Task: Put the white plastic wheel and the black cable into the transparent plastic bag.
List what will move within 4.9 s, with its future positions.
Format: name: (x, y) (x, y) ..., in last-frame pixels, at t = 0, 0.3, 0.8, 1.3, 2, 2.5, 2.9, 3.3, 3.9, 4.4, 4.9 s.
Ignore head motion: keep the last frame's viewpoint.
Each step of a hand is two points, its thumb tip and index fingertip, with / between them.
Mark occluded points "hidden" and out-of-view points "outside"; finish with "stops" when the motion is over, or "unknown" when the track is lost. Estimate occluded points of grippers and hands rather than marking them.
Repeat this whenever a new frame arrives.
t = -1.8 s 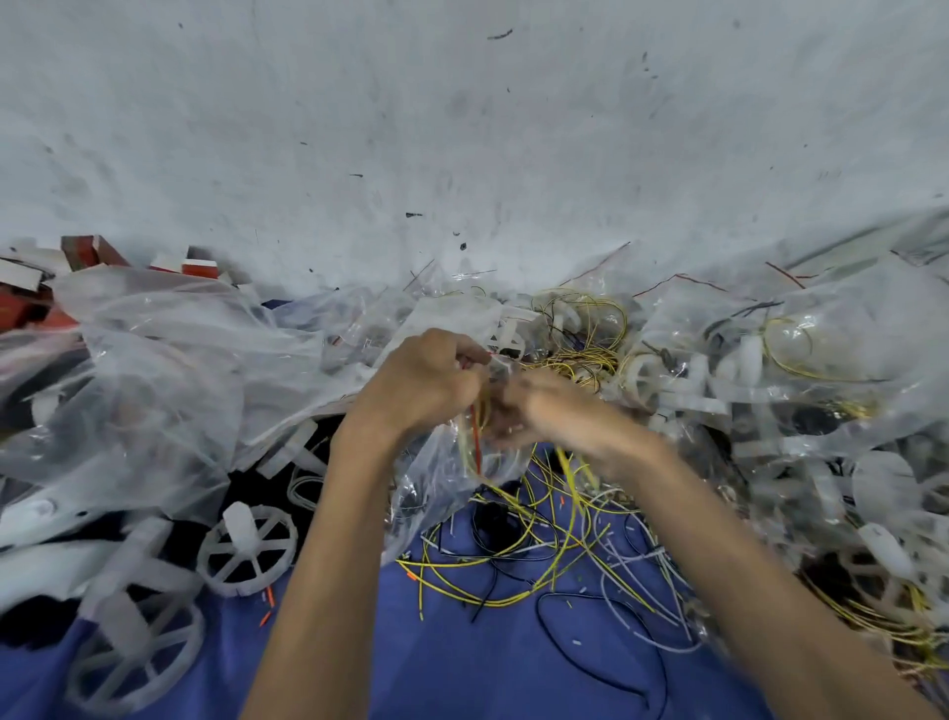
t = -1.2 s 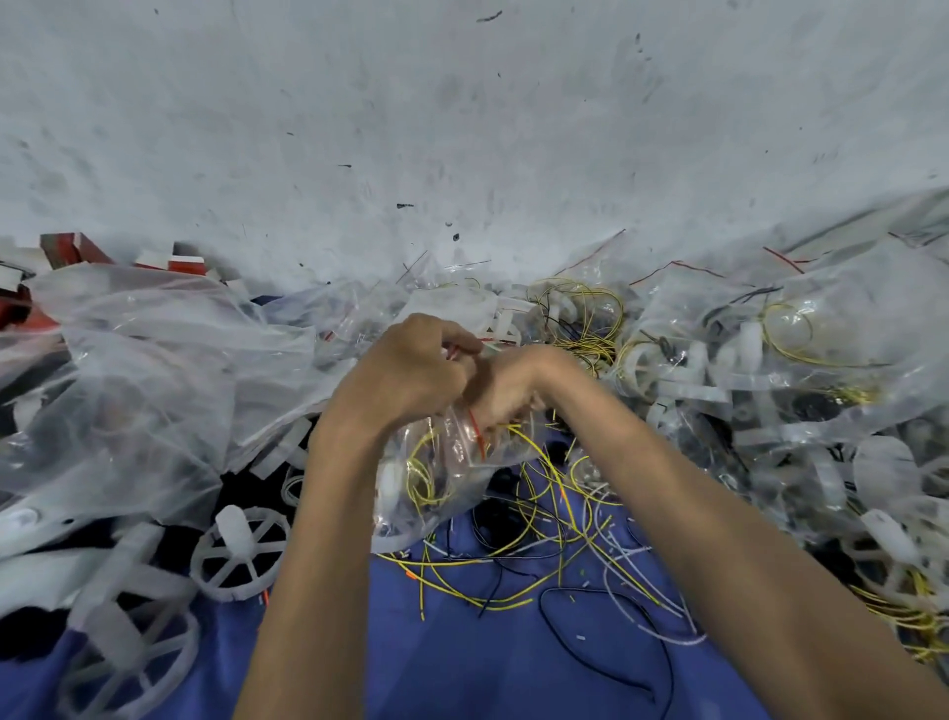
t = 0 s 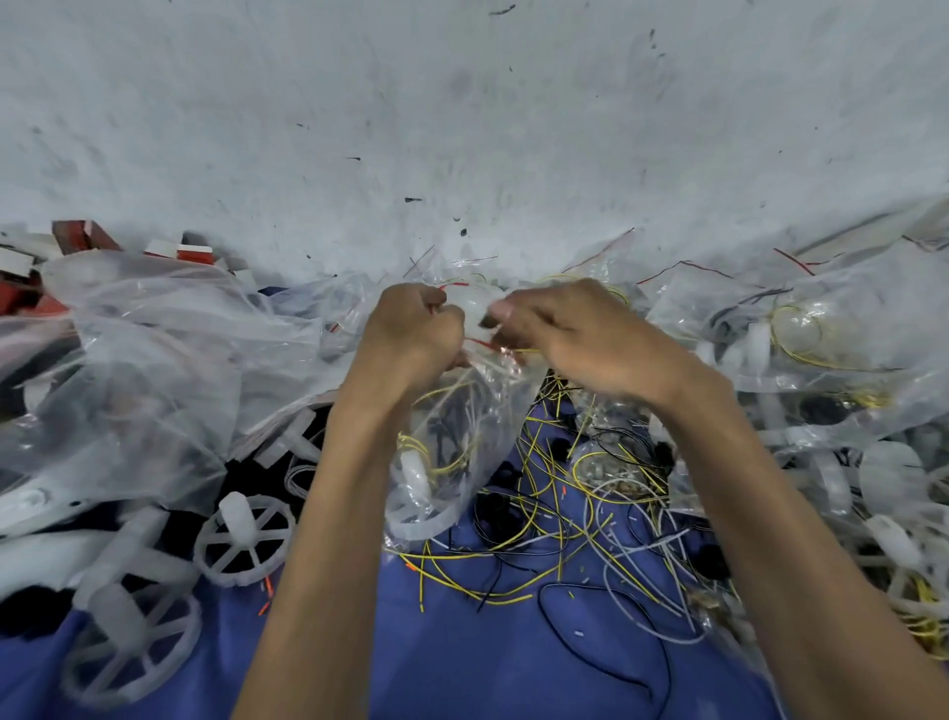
transparent zip bag with red strip: (457, 430) (454, 445) (506, 448) (508, 442) (495, 434) (408, 486) (504, 570) (500, 562) (428, 344) (434, 412) (442, 490)
coiled yellow cable bundle: (434, 438) (442, 453) (478, 469) (470, 493) (459, 490) (429, 516) (511, 592) (501, 590) (469, 322) (474, 411) (479, 515)
small clear bag of parts: (612, 407) (612, 407) (612, 407) (612, 407) (612, 407) (612, 407) (612, 407) (599, 414) (628, 373) (626, 334) (651, 427)
left hand: (443, 310)/(450, 292) (464, 316)/(468, 278) (431, 330)/(433, 363) (435, 302)/(425, 300) (423, 295)/(428, 319) (489, 414)/(473, 423) (581, 513)/(515, 513) (473, 513)/(455, 485) (394, 356)/(417, 353) unknown
right hand: (487, 304)/(490, 342) (483, 375)/(504, 394) (573, 322)/(568, 340) (619, 334)/(633, 308) (595, 331)/(588, 349) (591, 363)/(587, 365) (585, 414)/(583, 381) (585, 442)/(594, 403) (607, 356)/(617, 325) (616, 312)/(603, 331) (577, 403)/(585, 380)

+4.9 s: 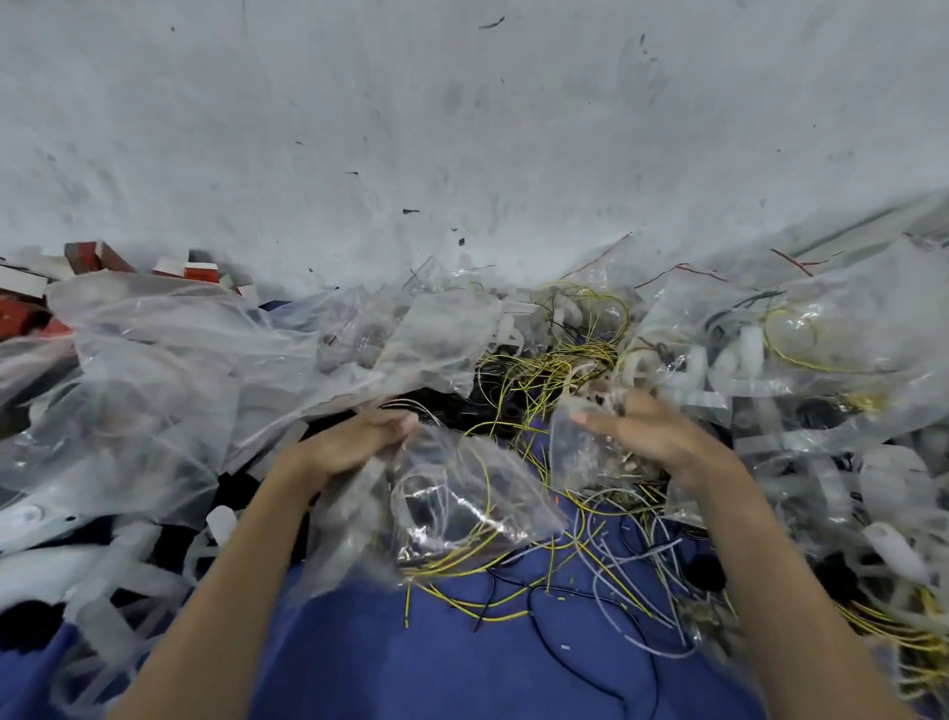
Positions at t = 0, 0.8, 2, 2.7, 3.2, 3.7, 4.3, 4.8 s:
transparent zip bag with red strip: (430, 502) (411, 514) (424, 512) (449, 479) (492, 433) (478, 431) (483, 450) (504, 437)
coiled yellow cable bundle: (467, 527) hidden hidden (478, 529) (497, 492) (465, 495) (465, 514) (494, 517)
small clear bag of parts: (596, 442) (638, 371) (613, 384) (514, 370) (466, 379) (436, 393) hidden (478, 415)
left hand: (417, 418)/(423, 447) (520, 488)/(510, 468) (486, 471)/(477, 493) (508, 357)/(503, 383) (487, 305)/(496, 336) (451, 291)/(451, 335) (480, 475)/(481, 425) (408, 312)/(396, 312)
right hand: (566, 412)/(576, 388) (588, 398)/(579, 406) (568, 386)/(558, 391) (494, 423)/(477, 426) (509, 423)/(525, 442) (580, 366)/(522, 350) (558, 366)/(553, 364) (596, 310)/(602, 287)

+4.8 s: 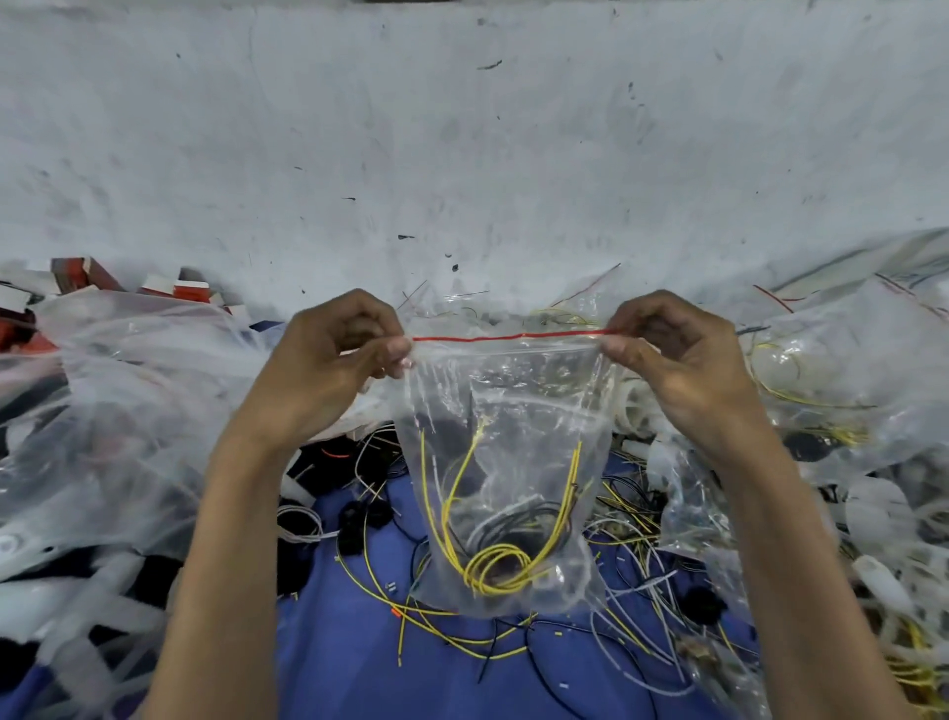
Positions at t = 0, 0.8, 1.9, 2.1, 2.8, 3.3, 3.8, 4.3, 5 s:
transparent zip bag with red strip: (507, 468) (515, 489) (515, 502) (516, 502) (522, 508) (522, 513) (522, 518) (520, 517) (555, 457)
coiled yellow cable bundle: (497, 549) (511, 567) (514, 576) (516, 579) (518, 584) (519, 587) (519, 595) (517, 590) (543, 522)
small clear bag of parts: (526, 463) (541, 478) (541, 490) (543, 491) (551, 501) (545, 506) (545, 507) (540, 503) (565, 450)
left hand: (413, 340)/(401, 340) (428, 380)/(425, 387) (483, 396)/(483, 398) (485, 398)/(478, 403) (510, 392)/(505, 392) (535, 398)/(536, 395) (528, 391)/(518, 389) (523, 385)/(516, 389) (515, 450)/(498, 433)
right hand: (598, 343)/(604, 322) (602, 374)/(600, 385) (573, 390)/(570, 382) (571, 397)/(566, 384) (552, 397)/(550, 393) (536, 396)/(533, 397) (528, 395)/(549, 393) (525, 395)/(540, 396) (640, 309)/(597, 349)

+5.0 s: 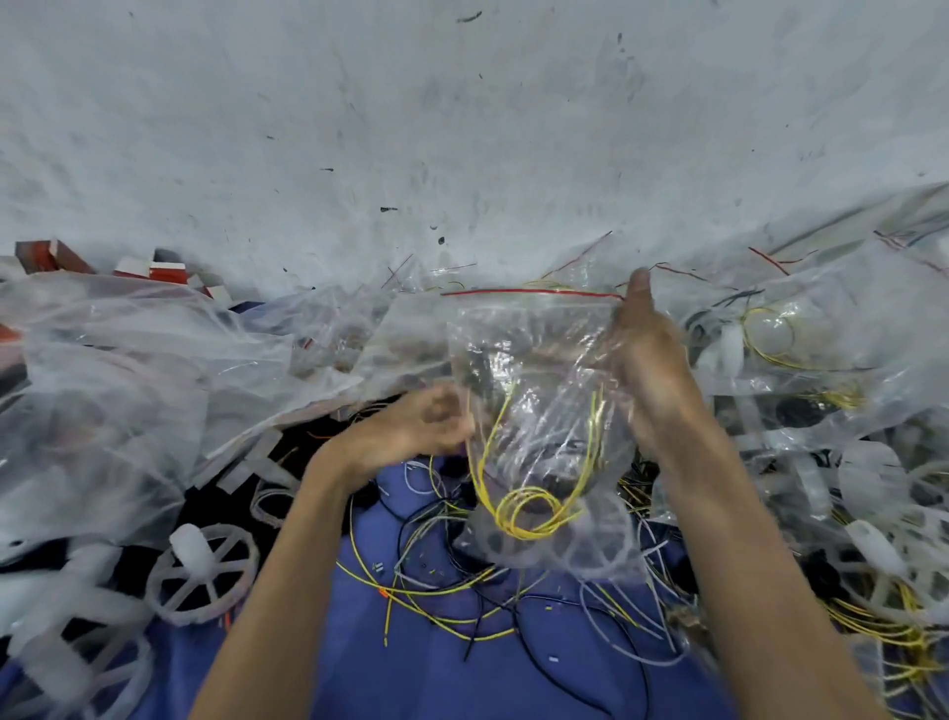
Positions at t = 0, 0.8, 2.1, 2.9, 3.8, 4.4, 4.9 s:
transparent zip bag with red strip: (541, 430) (560, 404) (483, 430) (510, 503) (483, 503) (488, 490) (482, 497)
coiled yellow cable bundle: (529, 497) (526, 411) (498, 442) (525, 533) (505, 518) stops
small clear bag of parts: (552, 423) (575, 389) hidden hidden hidden hidden hidden
left hand: (497, 424)/(483, 408) (501, 395)/(510, 430) (423, 480)/(408, 429) (602, 438)/(561, 472) (536, 398)/(530, 428) (541, 380)/(536, 411) (523, 378)/(520, 407)
right hand: (628, 272)/(584, 317) (626, 312)/(631, 310) (603, 384)/(603, 384) (589, 455)/(580, 451) (536, 410)/(543, 427) (531, 378)/(525, 397) (524, 385)/(520, 404)

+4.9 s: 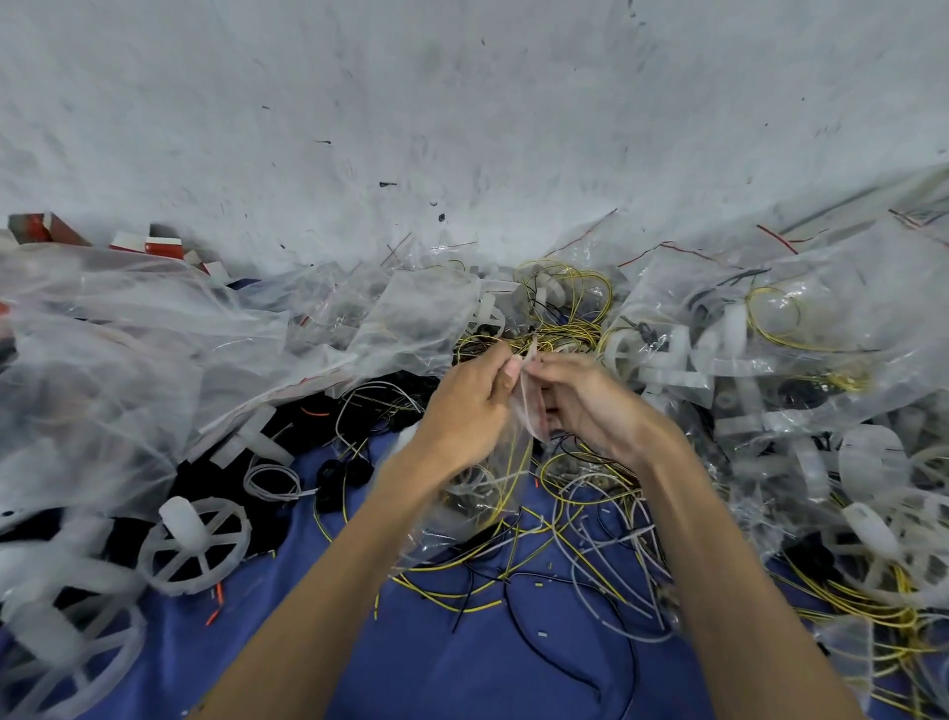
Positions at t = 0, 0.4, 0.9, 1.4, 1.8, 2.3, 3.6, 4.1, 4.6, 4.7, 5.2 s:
transparent zip bag with red strip: (474, 475) (475, 467) (469, 467) (465, 470) (457, 434) (468, 456) (455, 446) (459, 452) (444, 452) (440, 447) (434, 417)
coiled yellow cable bundle: (497, 490) (491, 490) (492, 489) (487, 499) (476, 463) (476, 486) (462, 511) (448, 517) (441, 508) (444, 500) (454, 468)
left hand: (518, 357)/(515, 386) (547, 338)/(538, 381) (495, 343)/(514, 362) (481, 358)/(485, 391) (428, 324)/(455, 353) (521, 315)/(510, 353) (503, 306)/(484, 347) (514, 330)/(493, 364) (483, 320)/(460, 358) (467, 309)/(445, 349) (394, 271)/(392, 317)
right hand: (519, 364)/(514, 383) (513, 349)/(497, 367) (505, 348)/(486, 359) (493, 356)/(513, 389) (504, 337)/(510, 359) (526, 406)/(517, 415) (512, 427)/(516, 439) (483, 455)/(519, 495) (494, 397)/(485, 397) (477, 407)/(465, 403) (562, 302)/(557, 315)

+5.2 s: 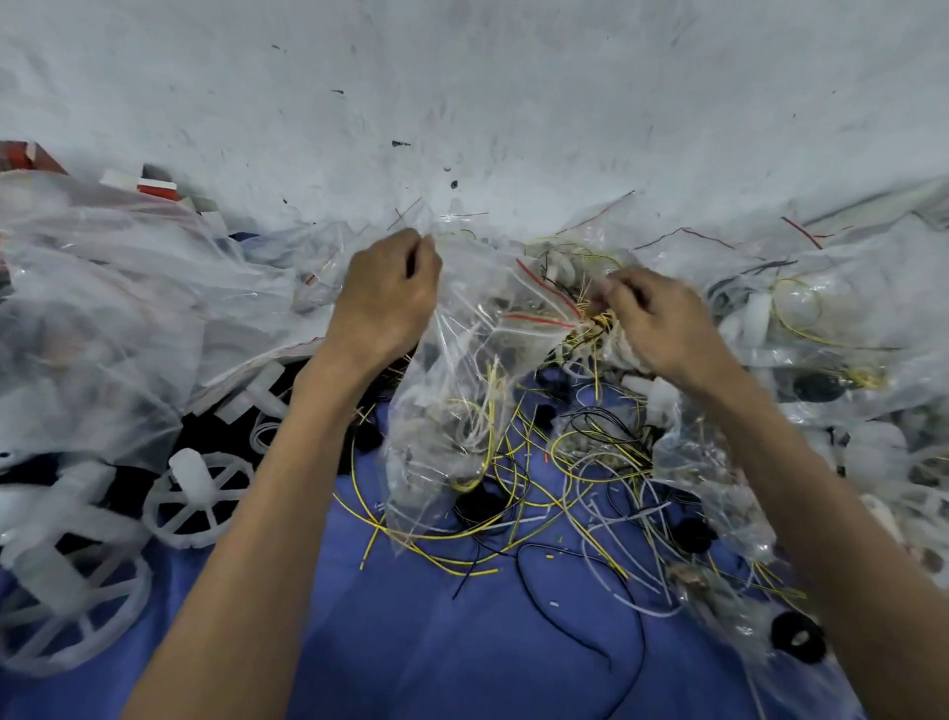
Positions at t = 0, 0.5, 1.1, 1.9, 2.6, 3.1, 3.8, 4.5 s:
transparent zip bag with red strip: (460, 386) (470, 383) (478, 400) (452, 418) (502, 376) (498, 379) (463, 341) (473, 395)
coiled yellow cable bundle: (477, 438) (482, 443) (483, 457) (468, 463) (463, 465) (458, 461) (408, 428) (438, 477)
black round plastic part: (691, 536) (683, 529) (659, 293) hidden hidden hidden hidden hidden
left hand: (428, 230)/(424, 279) (451, 237)/(438, 286) (504, 265)/(477, 307) (554, 415)/(508, 369) (424, 259)/(422, 246) (404, 249)/(407, 255) (398, 184)/(391, 193) (456, 274)/(437, 283)
right hand: (596, 278)/(586, 292) (694, 540)/(677, 525) (666, 307)/(647, 271) (534, 281)/(539, 287) (621, 273)/(615, 247) (608, 271)/(616, 284) (603, 262)/(600, 270) (594, 286)/(594, 296)

